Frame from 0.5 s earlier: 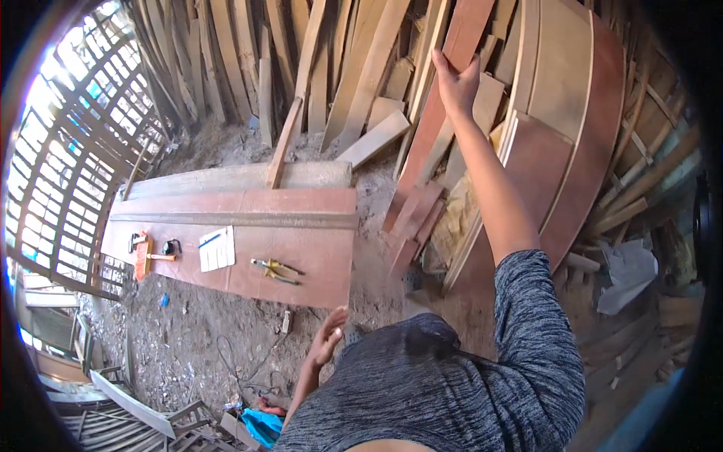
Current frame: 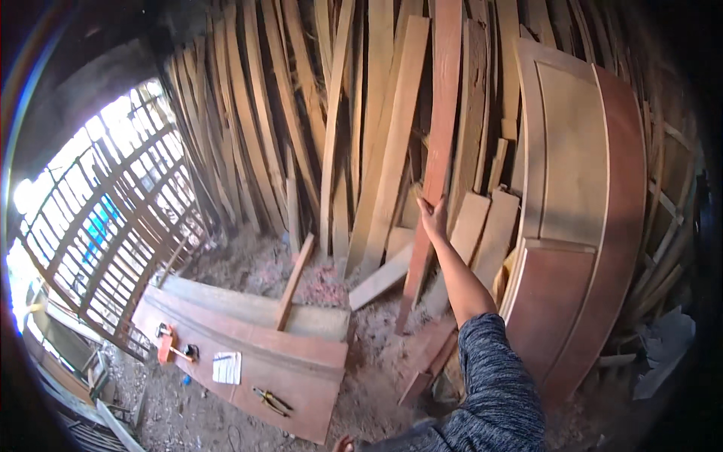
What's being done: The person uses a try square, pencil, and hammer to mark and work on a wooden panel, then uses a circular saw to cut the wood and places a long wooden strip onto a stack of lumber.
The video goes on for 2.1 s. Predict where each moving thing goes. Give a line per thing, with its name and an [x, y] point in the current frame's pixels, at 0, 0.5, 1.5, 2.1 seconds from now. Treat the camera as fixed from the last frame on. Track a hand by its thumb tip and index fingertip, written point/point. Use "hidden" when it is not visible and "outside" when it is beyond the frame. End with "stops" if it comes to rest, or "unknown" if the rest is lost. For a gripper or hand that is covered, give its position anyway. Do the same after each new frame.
long reddish wooden strip: [441, 141] [441, 129] [443, 160] [443, 160]
left hand: [352, 417]/[346, 406] [357, 345]/[349, 336] [355, 317]/[348, 317] [338, 390]/[335, 390]
right hand: [418, 197]/[434, 192] [435, 177]/[442, 173] [436, 215]/[442, 210] [416, 399]/[419, 397]

